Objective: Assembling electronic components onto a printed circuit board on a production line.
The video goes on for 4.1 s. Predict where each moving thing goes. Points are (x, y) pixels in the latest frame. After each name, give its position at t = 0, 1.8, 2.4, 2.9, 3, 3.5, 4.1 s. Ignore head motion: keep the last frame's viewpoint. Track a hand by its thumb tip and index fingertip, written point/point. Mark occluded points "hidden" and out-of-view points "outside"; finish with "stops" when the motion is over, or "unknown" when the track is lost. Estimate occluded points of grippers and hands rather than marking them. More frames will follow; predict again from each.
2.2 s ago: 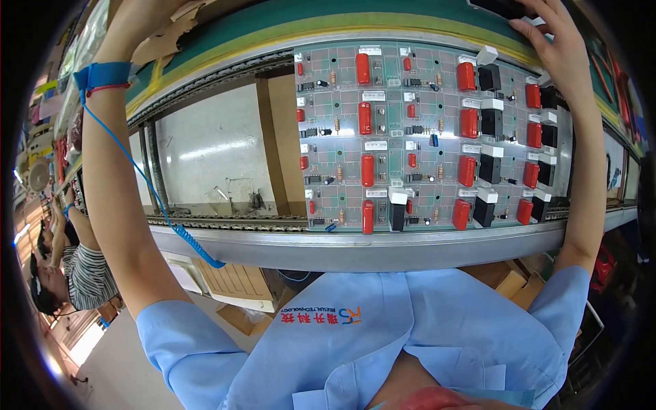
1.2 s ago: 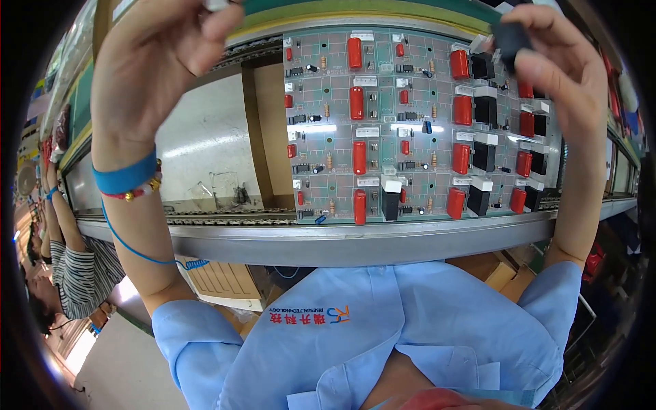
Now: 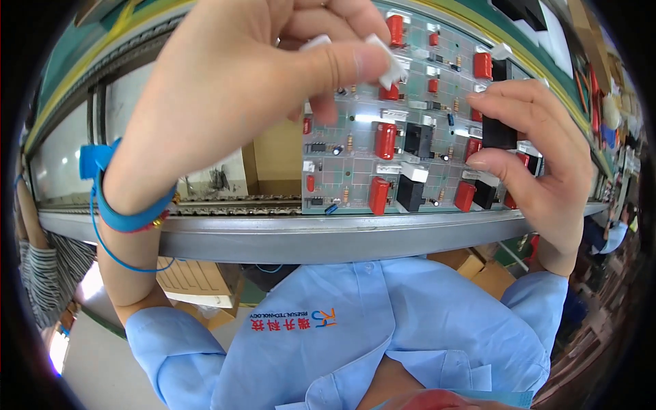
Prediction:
black box relay: (499, 130) (487, 137) (478, 134) (487, 131) (486, 121) (426, 91) (432, 93)
white plastic connector: (386, 64) (377, 105) (367, 105) (388, 142) stops
white plastic connector: (316, 44) hidden (267, 132) (273, 118) (270, 101) (260, 31) (277, 60)
left hand: (380, 55)/(368, 36) (390, 102)/(410, 91) (375, 109)/(395, 92) (403, 95)/(415, 78) (419, 63)/(423, 41) (312, 26)/outside (277, 73)/(260, 47)
right hand: (475, 167)/(476, 105) (509, 202)/(516, 183) (499, 195)/(505, 174) (487, 165)/(492, 132) (494, 158)/(499, 124) (452, 108)/(442, 65) (442, 110)/(437, 72)

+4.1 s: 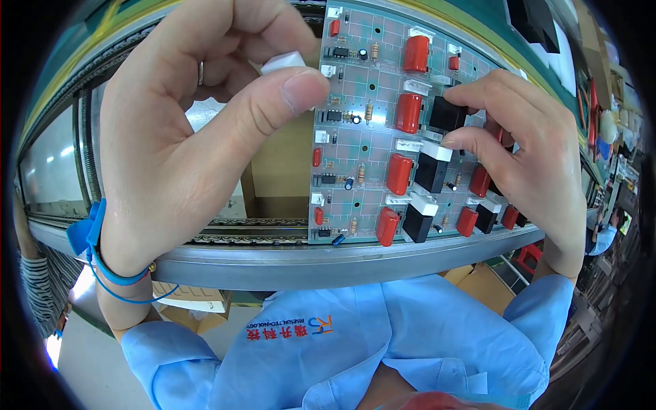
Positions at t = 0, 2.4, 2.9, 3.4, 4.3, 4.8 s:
black box relay: hidden hidden hidden (574, 43) (448, 61) (446, 62)
white plastic connector: (284, 67) (443, 97) stops

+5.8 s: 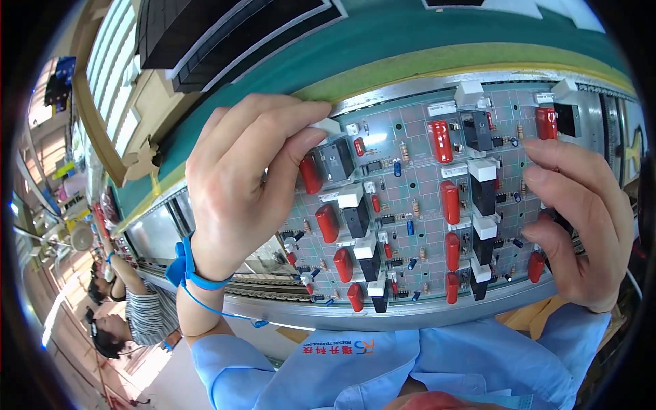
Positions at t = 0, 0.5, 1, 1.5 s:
green circuit board panel: (400, 217) (400, 217) (394, 194) (533, 162)
left hand: (305, 136)/(316, 114) (257, 144)/(266, 128) (247, 221)/(269, 203) (413, 176)/(389, 171)
right hand: (533, 227)/(534, 179) (532, 219)/(534, 171) (488, 269)/(470, 249) (409, 291)/(412, 289)

